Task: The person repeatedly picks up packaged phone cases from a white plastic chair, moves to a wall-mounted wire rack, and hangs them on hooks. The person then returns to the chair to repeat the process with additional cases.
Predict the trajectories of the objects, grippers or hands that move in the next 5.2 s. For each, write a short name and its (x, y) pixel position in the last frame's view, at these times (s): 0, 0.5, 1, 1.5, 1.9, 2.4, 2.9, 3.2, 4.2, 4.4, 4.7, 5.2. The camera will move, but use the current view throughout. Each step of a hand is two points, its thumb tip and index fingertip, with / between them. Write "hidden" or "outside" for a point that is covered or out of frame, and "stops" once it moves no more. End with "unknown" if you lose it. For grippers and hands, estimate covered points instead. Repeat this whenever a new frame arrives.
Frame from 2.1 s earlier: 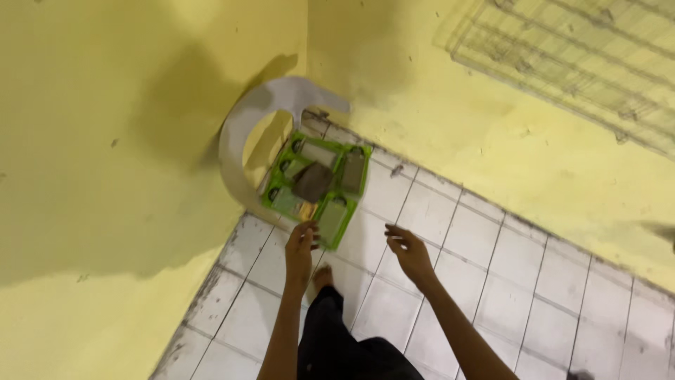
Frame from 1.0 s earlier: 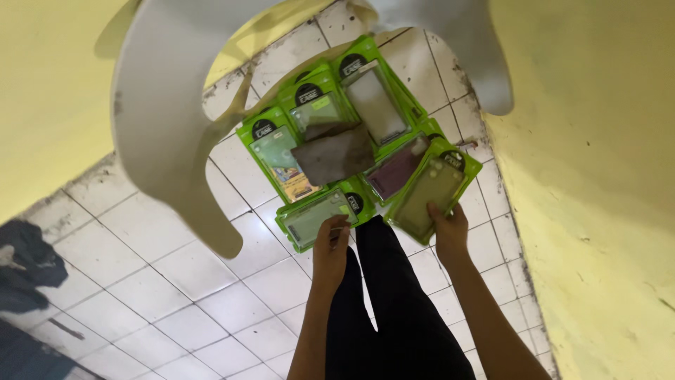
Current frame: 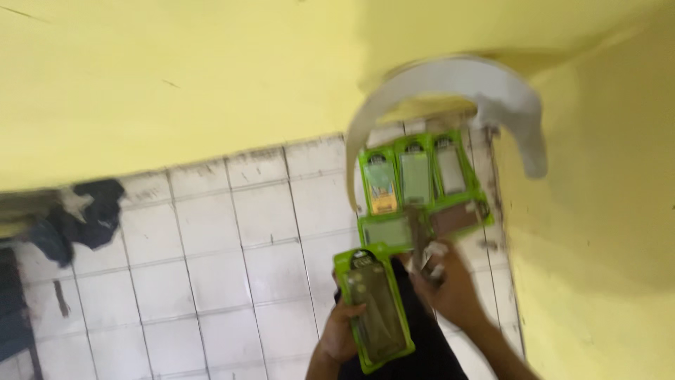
smoky gray phone case in green packet: (373, 308) outside outside outside outside outside outside (270, 379) (404, 271) (398, 282) (363, 327) outside
gray-brown wiping cloth: (424, 248) (241, 303) outside outside outside outside outside outside (425, 197) (423, 191) (430, 213) (430, 213)
left hand: (358, 304)/(368, 281) outside/(176, 324) outside/(184, 368) outside outside outside/(192, 365) outside (269, 363)/(284, 331) (384, 275)/(390, 268) (375, 286)/(383, 276) (336, 330)/(349, 312) outside
right hand: (411, 277)/(421, 255) (239, 367)/(205, 340) outside outside outside outside outside outside/(413, 368) (430, 203)/(430, 195) (436, 207)/(445, 188) (431, 249)/(427, 240) outside

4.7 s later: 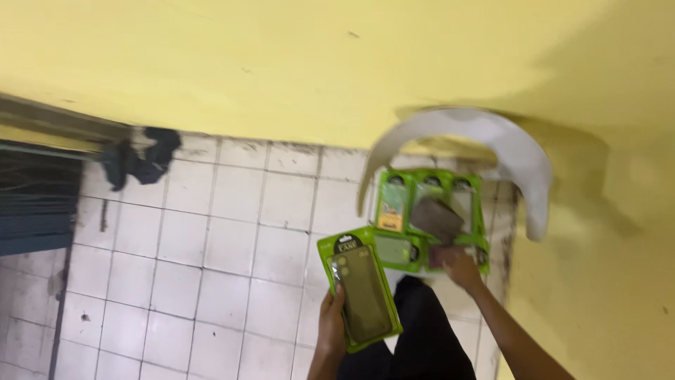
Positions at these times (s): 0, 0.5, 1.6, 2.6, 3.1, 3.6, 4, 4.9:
smoky gray phone case in green packet: (360, 288) (231, 352) outside hidden hidden hidden hidden hidden
left hand: (337, 287)/(350, 280) (225, 339)/(239, 318) outside unknown
right hand: (435, 256)/(434, 248) (242, 337)/(239, 296) outside unknown

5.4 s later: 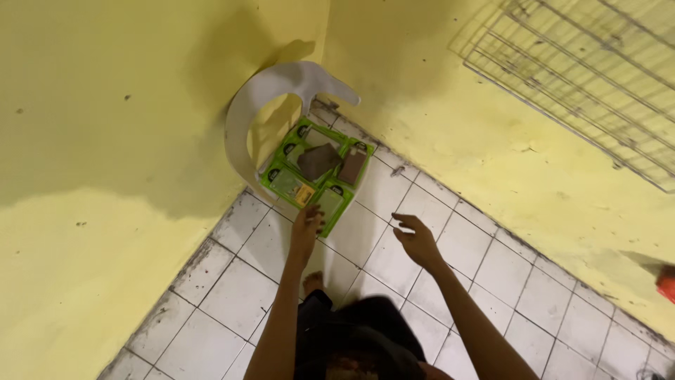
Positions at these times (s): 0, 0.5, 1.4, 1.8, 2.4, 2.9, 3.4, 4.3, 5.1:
gray-brown wiping cloth: (319, 161) (319, 161) (353, 138) (380, 150) (340, 117) (303, 198) (350, 159) (332, 205) (322, 154)
pale green phone case in green packet: (296, 154) (296, 154) (294, 153) (296, 151) (374, 180) (271, 179) (288, 180) (259, 183) (284, 181)
left hand: (316, 217)/(317, 209) (307, 183)/(300, 179) (312, 146)/(293, 146) (313, 150)/(290, 143) (345, 162)/(349, 154) (268, 207)/(266, 175) (280, 174)/(262, 168) (229, 202)/(238, 165) (267, 185)/(268, 166)
right hand: (394, 229)/(393, 215) (340, 157)/(332, 147) (360, 138)/(358, 137) (384, 147)/(384, 147) (344, 136)/(325, 105) (324, 200)/(285, 175) (347, 142)/(330, 133) (356, 218)/(319, 189) (343, 177)/(319, 161)

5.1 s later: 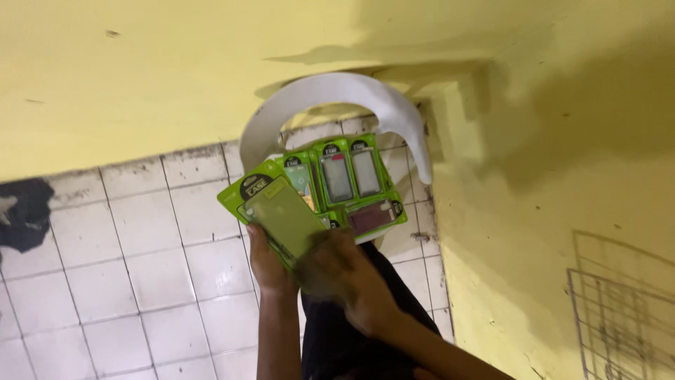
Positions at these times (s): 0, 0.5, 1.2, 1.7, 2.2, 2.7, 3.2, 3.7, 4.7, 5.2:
gray-brown wiping cloth: (325, 266) (340, 178) (361, 181) stops
pale green phone case in green packet: (276, 218) (326, 237) (227, 337) outside outside hidden hidden hidden hidden hidden
left hand: (249, 221)/(271, 195) (304, 234)/(309, 229) (202, 343)/(206, 317) outside outside unknown
right hand: (332, 285)/(322, 249) (346, 182)/(354, 171) (273, 315)/(264, 306) outside outside unknown

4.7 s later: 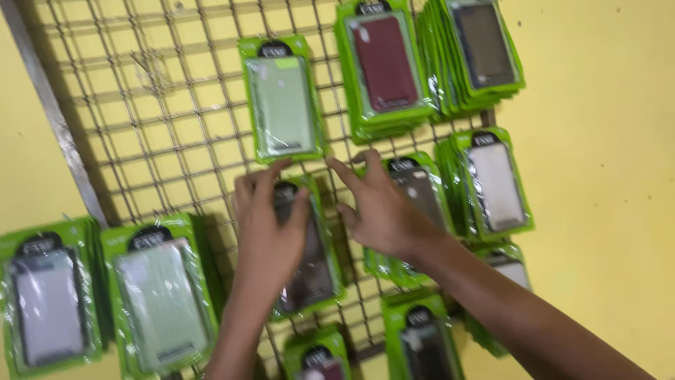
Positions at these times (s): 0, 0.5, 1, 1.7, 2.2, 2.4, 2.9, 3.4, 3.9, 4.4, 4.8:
left hand: (305, 201)/(288, 167) outside outside outside outside outside outside outside outside outside outside
right hand: (346, 213)/(337, 161) outside outside outside outside outside outside outside outside outside outside

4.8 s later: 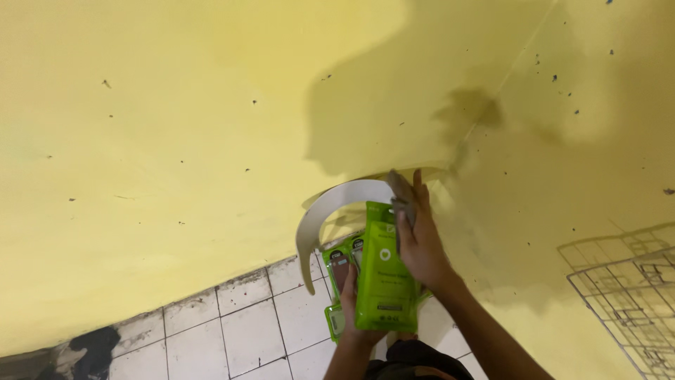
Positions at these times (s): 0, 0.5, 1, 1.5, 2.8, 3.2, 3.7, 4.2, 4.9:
gray-brown wiping cloth: (402, 198) (372, 254) (406, 243) (360, 257) hidden hidden hidden hidden hidden
cartoon-print phone case in green packet: (386, 269) (362, 241) (362, 261) (344, 289) outside outside hidden hidden hidden
left hand: (351, 266)/(382, 250) (333, 252)/(356, 231) (365, 263)/(356, 259) (343, 291)/(342, 292) outside outside unknown
right hand: (397, 215)/(393, 181) (367, 302)/(356, 263) (400, 250)/(396, 253) (370, 258)/(375, 256) outside outside unknown

